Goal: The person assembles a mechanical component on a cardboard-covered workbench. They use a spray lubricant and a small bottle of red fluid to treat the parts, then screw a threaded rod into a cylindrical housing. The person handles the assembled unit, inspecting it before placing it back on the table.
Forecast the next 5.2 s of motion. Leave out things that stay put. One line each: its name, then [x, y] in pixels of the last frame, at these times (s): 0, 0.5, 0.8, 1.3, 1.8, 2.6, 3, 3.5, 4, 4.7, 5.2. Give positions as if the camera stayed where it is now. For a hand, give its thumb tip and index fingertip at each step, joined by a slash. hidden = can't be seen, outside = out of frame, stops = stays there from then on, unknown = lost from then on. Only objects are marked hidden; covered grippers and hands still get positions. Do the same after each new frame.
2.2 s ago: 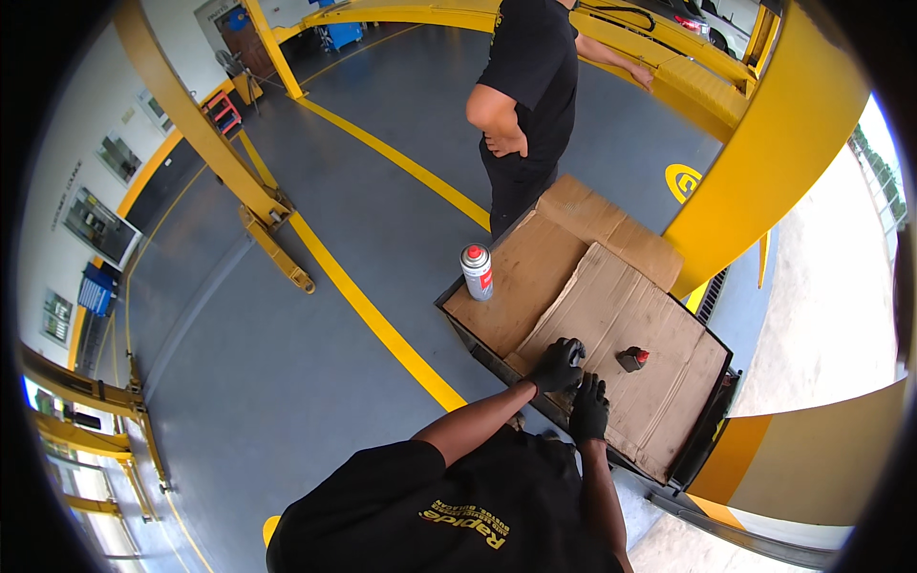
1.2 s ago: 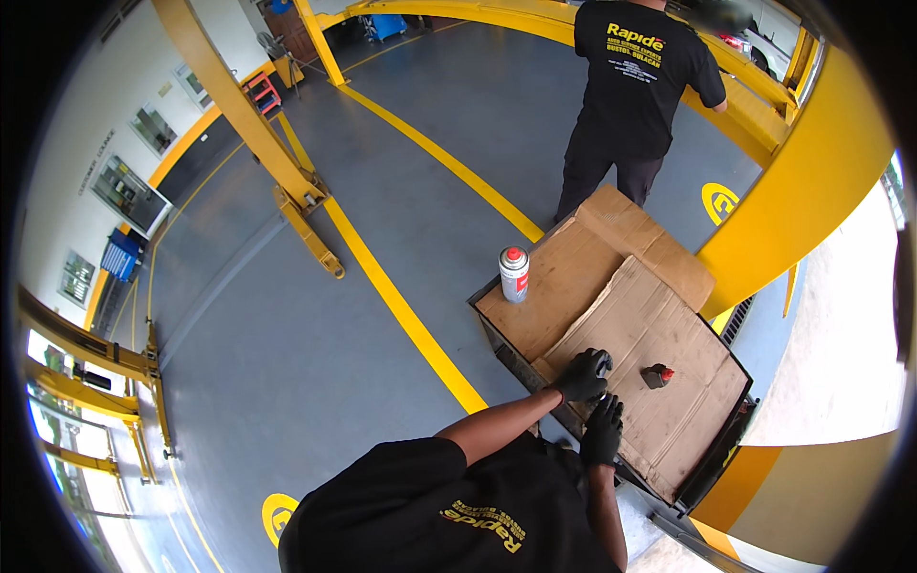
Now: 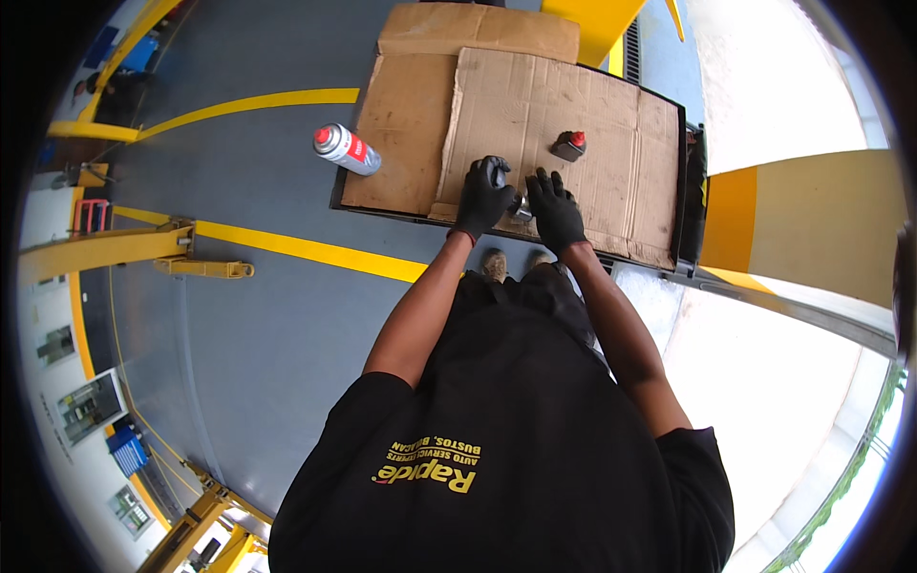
left hand: [507, 187]/[502, 170] [503, 189]/[501, 171] [503, 190]/[500, 172] [496, 200]/[497, 181] [493, 201]/[497, 178] [498, 201]/[498, 180] [500, 171]/[483, 164] [500, 193]/[492, 165] stops
right hand: [541, 204]/[536, 177] [529, 231]/[528, 198] [528, 232]/[530, 202] [549, 224]/[546, 190] [532, 217]/[526, 188] [536, 235]/[529, 204] [537, 231]/[531, 196] [527, 225]/[525, 196] [547, 246]/[542, 208] [526, 221]/[527, 191] [527, 229]/[524, 198]

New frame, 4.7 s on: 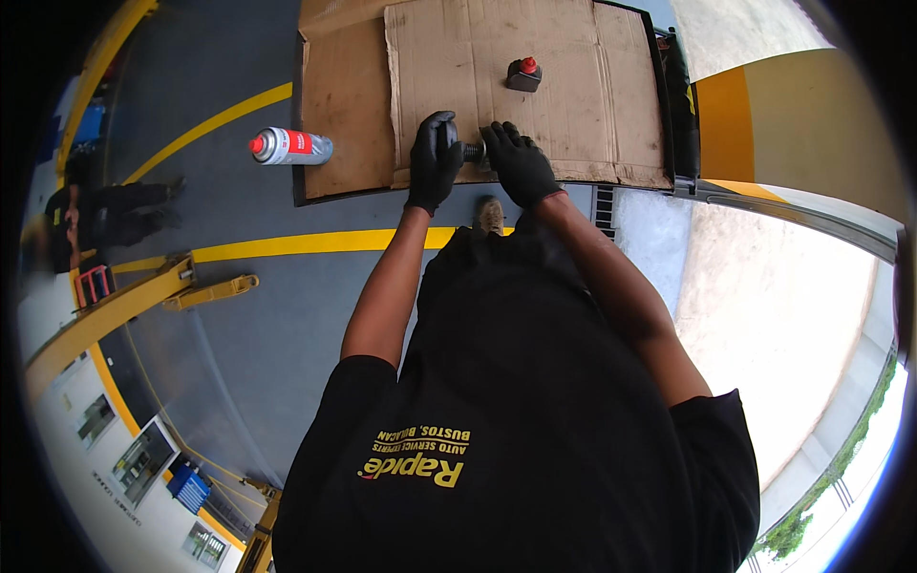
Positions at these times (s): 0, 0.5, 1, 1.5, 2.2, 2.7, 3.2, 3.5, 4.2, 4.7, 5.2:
dark folded sandpaper: hidden hidden hidden hidden [512, 163] hidden hidden hidden hidden [508, 132] hidden
right hand: [497, 163]/[490, 132] [500, 171]/[488, 139] [506, 155]/[496, 123] [501, 170]/[492, 137] [532, 186]/[513, 148] [506, 164]/[491, 130] [500, 165]/[492, 136] [497, 160]/[491, 131] [498, 161]/[493, 130] [514, 144]/[506, 113] [503, 162]/[492, 132]

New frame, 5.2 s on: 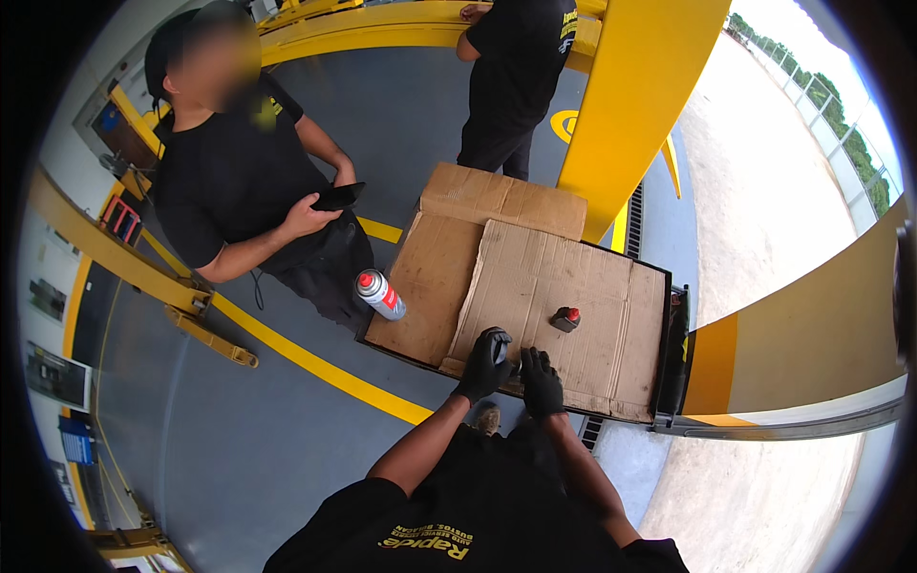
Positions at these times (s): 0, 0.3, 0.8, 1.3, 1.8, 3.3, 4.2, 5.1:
threaded rod with round pad and metal sleeve: [510, 365] [515, 364] [517, 363] [512, 364] [516, 362] [510, 360] [510, 350] [511, 345]
small dark bottle with red nozzle: [565, 318] [565, 318] [565, 318] [565, 318] [565, 318] [565, 318] [565, 318] [549, 306]
left hand: [505, 360]/[505, 339] [507, 358]/[507, 337] [509, 357]/[508, 337] [508, 359]/[506, 338] [510, 358]/[509, 337] [500, 346]/[500, 327] [504, 323]/[497, 321] [505, 312]/[499, 317]
right hand: [528, 379]/[528, 354] [530, 379]/[528, 351] [530, 381]/[530, 353] [530, 391]/[527, 362] [538, 386]/[529, 355] [557, 386]/[555, 352] [576, 327]/[560, 338] [556, 306]/[550, 309]

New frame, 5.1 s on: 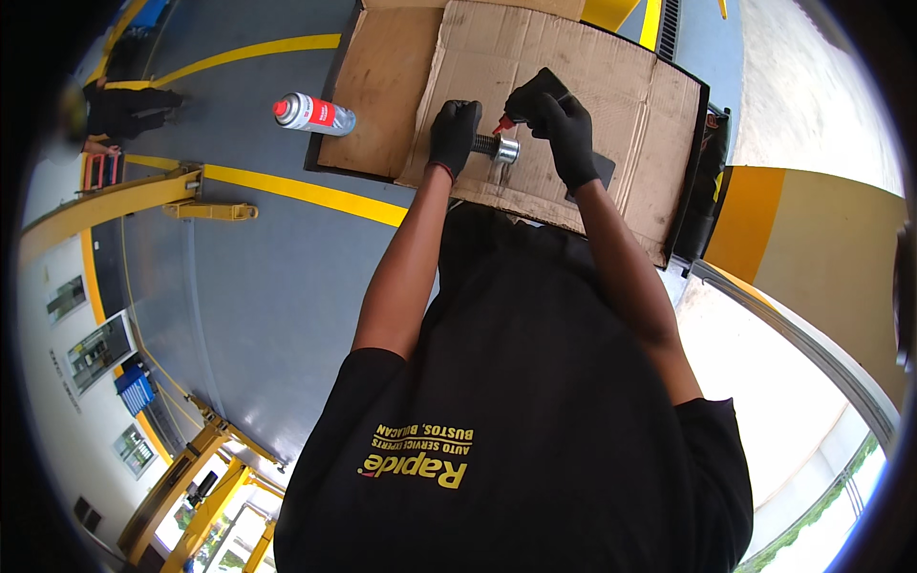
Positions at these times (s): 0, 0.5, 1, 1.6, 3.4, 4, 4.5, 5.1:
threaded rod with round pad and metal sleeve: [489, 145] [489, 147] [487, 146] [487, 145] [488, 153] [487, 154] [469, 153] [476, 157]
small dark bottle with red nozzle: [532, 96] [518, 100] [515, 100] [519, 100] [524, 109] [571, 109] [539, 124] [549, 109]
left hand: [476, 104]/[472, 111] [474, 105]/[470, 113] [475, 105]/[471, 112] [474, 105]/[471, 111] [470, 120]/[459, 111] [479, 124]/[460, 118] [455, 121]/[457, 120] [467, 124]/[464, 122]
right hand: [541, 96]/[537, 101] [517, 110]/[526, 102] [509, 113]/[523, 106] [518, 110]/[527, 105] [534, 102]/[525, 109] [585, 115]/[568, 118] [559, 139]/[562, 128] [551, 129]/[572, 101]

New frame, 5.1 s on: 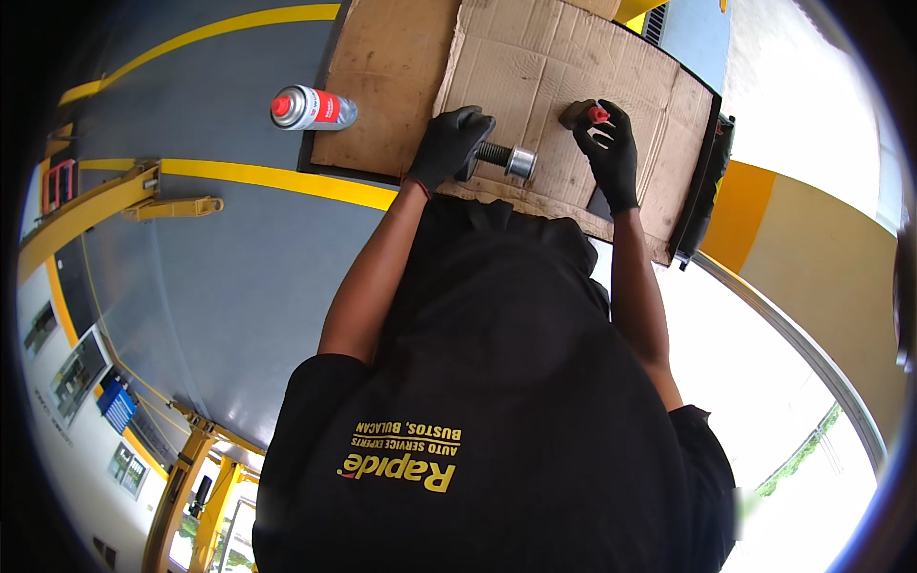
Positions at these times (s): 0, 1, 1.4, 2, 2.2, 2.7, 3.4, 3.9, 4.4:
threaded rod with round pad and metal sleeve: [496, 155] [486, 162] [481, 157] [479, 157] [480, 155] [488, 159] [477, 151] stops
left hand: [491, 122]/[480, 114] [487, 126]/[491, 114] [476, 120]/[482, 111] [477, 120]/[482, 112] [478, 119]/[484, 112] [488, 122]/[489, 111] [473, 113]/[479, 107] stops
right hand: [575, 130]/[598, 103] [498, 189]/[515, 165] [497, 183]/[516, 159] [496, 174]/[512, 154] [511, 152]/[506, 176] [503, 176]/[514, 166] [493, 164]/[505, 165] [495, 154]/[505, 155] [480, 153]/[497, 138]

